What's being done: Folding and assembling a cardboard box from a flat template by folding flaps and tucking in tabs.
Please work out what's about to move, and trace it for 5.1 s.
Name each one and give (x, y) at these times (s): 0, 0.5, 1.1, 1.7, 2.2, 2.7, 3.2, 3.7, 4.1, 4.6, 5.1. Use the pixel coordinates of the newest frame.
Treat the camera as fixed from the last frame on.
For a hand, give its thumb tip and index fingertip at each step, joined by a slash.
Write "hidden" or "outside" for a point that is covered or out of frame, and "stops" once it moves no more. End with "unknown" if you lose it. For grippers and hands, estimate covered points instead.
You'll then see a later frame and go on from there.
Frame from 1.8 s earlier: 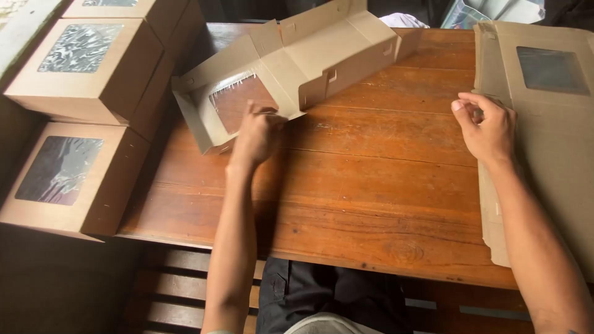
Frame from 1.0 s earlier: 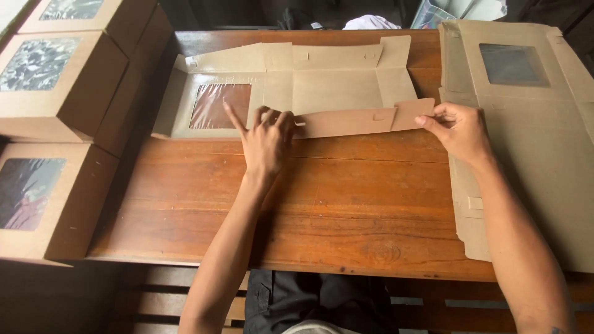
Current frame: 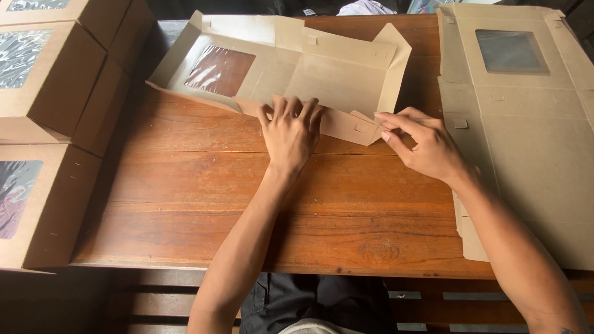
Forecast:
brown cardboard box template with clear window: (291, 76) (288, 77) (282, 59) (296, 59) (290, 67) (294, 72) (294, 72) (301, 70) (303, 75) (302, 81) (307, 90)
left hand: (324, 109)/(315, 101) (354, 131)/(339, 123) (326, 118)/(326, 116) (310, 127)/(291, 108) (325, 141)/(300, 116) (319, 141)/(297, 118) (323, 142)/(299, 119) (329, 144)/(314, 108) (322, 148)/(318, 133) (327, 153)/(328, 146) (339, 170)/(350, 163)
right hand: (387, 130)/(375, 115) (380, 136)/(372, 131) (353, 122)/(345, 116) (345, 131)/(345, 126) (340, 137)/(332, 128) (338, 147)/(331, 137) (337, 146)/(331, 138) (346, 141)/(342, 132) (341, 157)/(337, 148) (336, 168)/(337, 154) (354, 162)/(345, 144)

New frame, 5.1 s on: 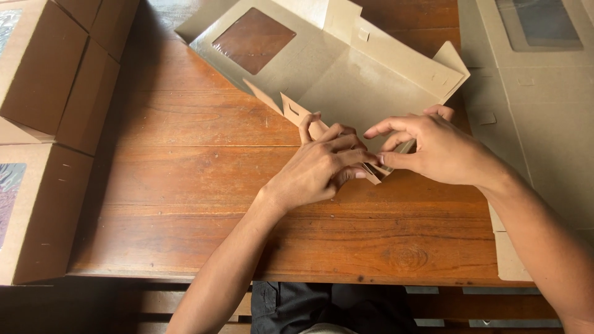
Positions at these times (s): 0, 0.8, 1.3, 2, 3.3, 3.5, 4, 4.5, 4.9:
brown cardboard box template with clear window: (325, 76) (326, 84) (325, 83) (323, 83) (311, 64) (313, 66) (311, 66) (308, 64) (304, 66)
left hand: (364, 170)/(376, 162) (359, 174)/(378, 172) (357, 171)/(382, 171) (335, 175)/(354, 168) (385, 171)/(379, 149) (374, 172)/(371, 165) (391, 176)/(369, 162) (361, 153)/(352, 164) (360, 180)/(364, 145)
right hand: (380, 159)/(367, 137) (378, 172)/(391, 180) (383, 163)/(388, 176) (384, 107)/(382, 99) (373, 132)/(356, 119) (384, 127)/(382, 130) (396, 127)/(393, 110) (387, 137)/(388, 106) (377, 145)/(368, 118)

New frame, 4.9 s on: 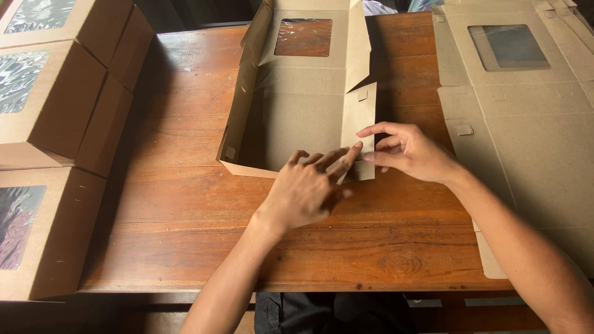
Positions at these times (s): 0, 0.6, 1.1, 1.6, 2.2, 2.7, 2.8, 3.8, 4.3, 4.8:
brown cardboard box template with clear window: (299, 93) (302, 91) (306, 91) (307, 91) (303, 93) (301, 91) (300, 90) (315, 83) stops
left hand: (352, 192)/(355, 160) (342, 179)/(349, 146) (345, 177)/(345, 154) (350, 177)/(350, 157) (347, 172)/(352, 148) (347, 174)/(354, 152) (346, 174)/(352, 154) (339, 174)/(351, 149) (352, 175)/(353, 154) (352, 174)/(353, 159)
right hand: (367, 160)/(358, 136) (359, 158)/(357, 133) (355, 159)/(364, 132) (356, 158)/(361, 135) (358, 154)/(363, 136) (356, 156)/(365, 132) (353, 156)/(363, 131) (360, 161)/(367, 137) (356, 154)/(356, 147) (355, 158)/(355, 168)

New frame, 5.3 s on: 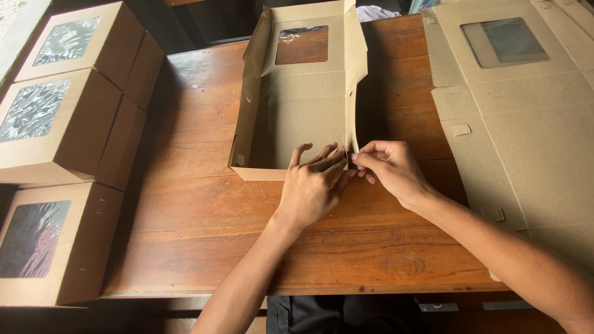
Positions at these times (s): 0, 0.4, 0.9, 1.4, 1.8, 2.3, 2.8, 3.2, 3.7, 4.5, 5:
brown cardboard box template with clear window: (301, 97) (299, 99) (297, 105) (296, 104) (299, 109) (301, 108) (298, 107) (297, 109) (293, 108) stops
left hand: (352, 171)/(349, 163) (351, 170)/(346, 161) (334, 168)/(331, 164) (345, 178)/(346, 165) (336, 185)/(343, 173) (340, 183)/(344, 174) (339, 183)/(347, 170) (345, 185)/(348, 178) (341, 178)/(345, 167) (339, 181)/(348, 169) (343, 181)/(354, 167)
right hand: (352, 159)/(350, 164) (349, 156)/(348, 164) (340, 171)/(340, 182) (352, 164)/(350, 175) (350, 175)/(351, 185) (352, 169)/(353, 178) (350, 168)/(354, 178) (351, 168)/(355, 177) (352, 168)/(353, 175) stops

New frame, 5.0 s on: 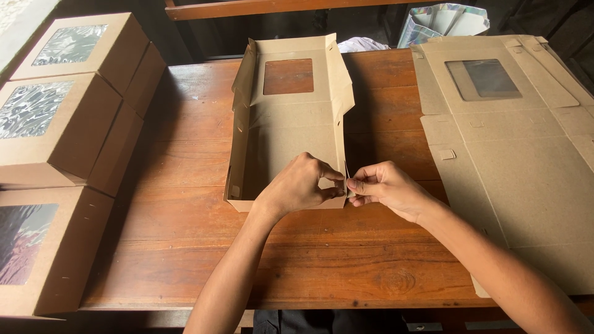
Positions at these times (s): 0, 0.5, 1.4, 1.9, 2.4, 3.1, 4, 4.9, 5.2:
brown cardboard box template with clear window: (291, 127) (293, 126) (295, 129) (320, 122) (320, 123) (319, 111) (319, 141) (326, 150) (324, 149)
left hand: (339, 196)/(350, 184) (337, 197)/(349, 193) (349, 208)/(334, 209) (325, 210)/(327, 201) (340, 206)/(333, 198) (266, 116)/(270, 115) (260, 147)/(261, 145) (278, 148)/(266, 120) (276, 151)/(274, 124)
right hand: (345, 183)/(346, 190) (339, 182)/(343, 193) (357, 156)/(353, 176) (362, 151)/(363, 131) (359, 163)/(364, 125) (367, 145)/(377, 150) (383, 136)/(383, 149) (392, 138)/(395, 118) (387, 146)/(389, 122)

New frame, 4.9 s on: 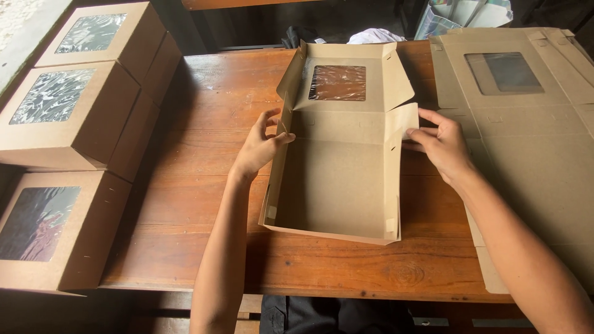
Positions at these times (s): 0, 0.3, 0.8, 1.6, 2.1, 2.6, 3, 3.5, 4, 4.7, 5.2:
left hand: (291, 138)/(280, 110) (289, 141)/(288, 114) (288, 145)/(287, 106) (286, 128)/(279, 119) (285, 119)/(281, 115) (285, 120)/(282, 118) (286, 122)/(284, 114) (283, 112)/(287, 113) (294, 120)/(283, 107) (296, 147)/(287, 99) (284, 131)/(277, 93)
right hand: (407, 131)/(411, 111) (401, 139)/(403, 114) (402, 145)/(400, 101) (392, 140)/(399, 127) (406, 126)/(404, 115) (402, 133)/(397, 129) (381, 148)/(390, 139) (400, 139)/(402, 114) (408, 141)/(407, 113) (376, 156)/(386, 118) (403, 157)/(393, 113)

